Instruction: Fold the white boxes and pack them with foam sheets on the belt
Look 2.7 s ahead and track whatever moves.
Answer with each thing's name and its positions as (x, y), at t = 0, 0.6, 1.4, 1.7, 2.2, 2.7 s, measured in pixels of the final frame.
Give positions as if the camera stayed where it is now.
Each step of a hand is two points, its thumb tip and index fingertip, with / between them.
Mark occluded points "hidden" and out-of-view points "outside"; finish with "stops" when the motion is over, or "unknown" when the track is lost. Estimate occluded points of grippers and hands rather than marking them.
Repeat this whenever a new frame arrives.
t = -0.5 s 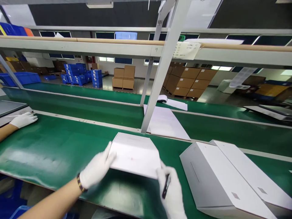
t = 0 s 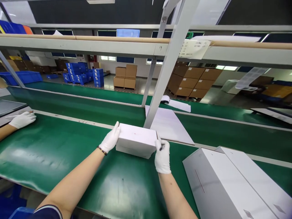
white cardboard box: (136, 141) (137, 167) (140, 175) (140, 176) (154, 180) (218, 187)
black pen: (162, 147) (172, 194) (171, 145) (169, 145) (233, 216) (170, 174)
left hand: (119, 130)/(116, 124) (123, 147)/(122, 136) (114, 172)/(130, 161) (113, 174)/(131, 160) (138, 202)/(146, 162) (169, 206)/(177, 189)
right hand: (157, 144)/(159, 146) (167, 183)/(163, 184) (157, 141)/(164, 152) (156, 142)/(163, 153) (195, 177)/(182, 171) (172, 167)/(172, 166)

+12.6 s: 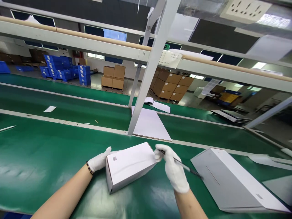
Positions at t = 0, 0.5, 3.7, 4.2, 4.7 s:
white cardboard box: (130, 167) (130, 165) hidden (211, 173) (211, 173)
black pen: (179, 162) (159, 139) hidden (153, 169) (144, 191)
black pen cap: hidden hidden hidden (125, 164) (123, 171)
left hand: (112, 147)/(127, 155) (112, 156)/(125, 152) (131, 35)/(132, 28) (128, 166)/(128, 145) (125, 163)/(125, 164)
right hand: (164, 150)/(156, 149) (147, 136)/(149, 146) unknown

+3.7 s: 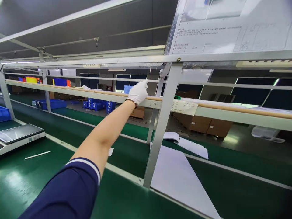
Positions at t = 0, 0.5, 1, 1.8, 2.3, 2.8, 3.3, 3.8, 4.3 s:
black pen: hidden outside outside outside (163, 208) (165, 202) (162, 211) (146, 87) hidden
black pen cap: hidden outside outside outside (151, 200) (155, 197) (155, 202) (141, 85) hidden
left hand: (145, 92)/(146, 86) outside/(139, 210) outside outside (146, 196)/(144, 192) (148, 209)/(150, 205) (145, 206)/(147, 203) (145, 208)/(149, 207) (147, 205)/(149, 204)

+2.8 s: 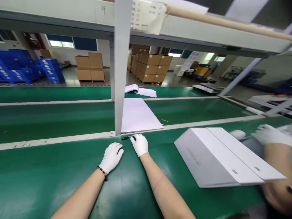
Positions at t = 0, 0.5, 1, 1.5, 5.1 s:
black pen: (132, 137) (131, 144) outside hidden hidden
black pen cap: (125, 139) (126, 142) outside hidden hidden
left hand: (121, 150)/(122, 147) (118, 151)/(120, 147) (118, 152)/(122, 149) (119, 149)/(121, 146) outside/(91, 213)
right hand: (131, 138)/(132, 137) (134, 143)/(134, 144) outside unknown

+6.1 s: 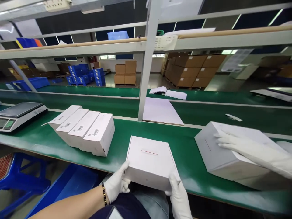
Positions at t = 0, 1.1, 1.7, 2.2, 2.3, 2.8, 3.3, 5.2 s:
white cardboard box with accessories: (151, 163) (148, 165) (145, 140) (148, 144) (148, 144) (145, 145) (147, 141) (152, 127)
left hand: (127, 158)/(130, 174) (125, 162)/(133, 165) (140, 143)/(140, 138) (142, 147)/(140, 142) (142, 148)/(140, 143) (140, 154)/(140, 153) (152, 145)/(150, 134) unknown
right hand: (170, 174)/(168, 169) (158, 183)/(163, 167) (154, 139)/(150, 137) (156, 145)/(154, 142) (156, 145)/(155, 143) (164, 127)/(163, 127) (170, 116)/(171, 110) (181, 43)/(180, 27)

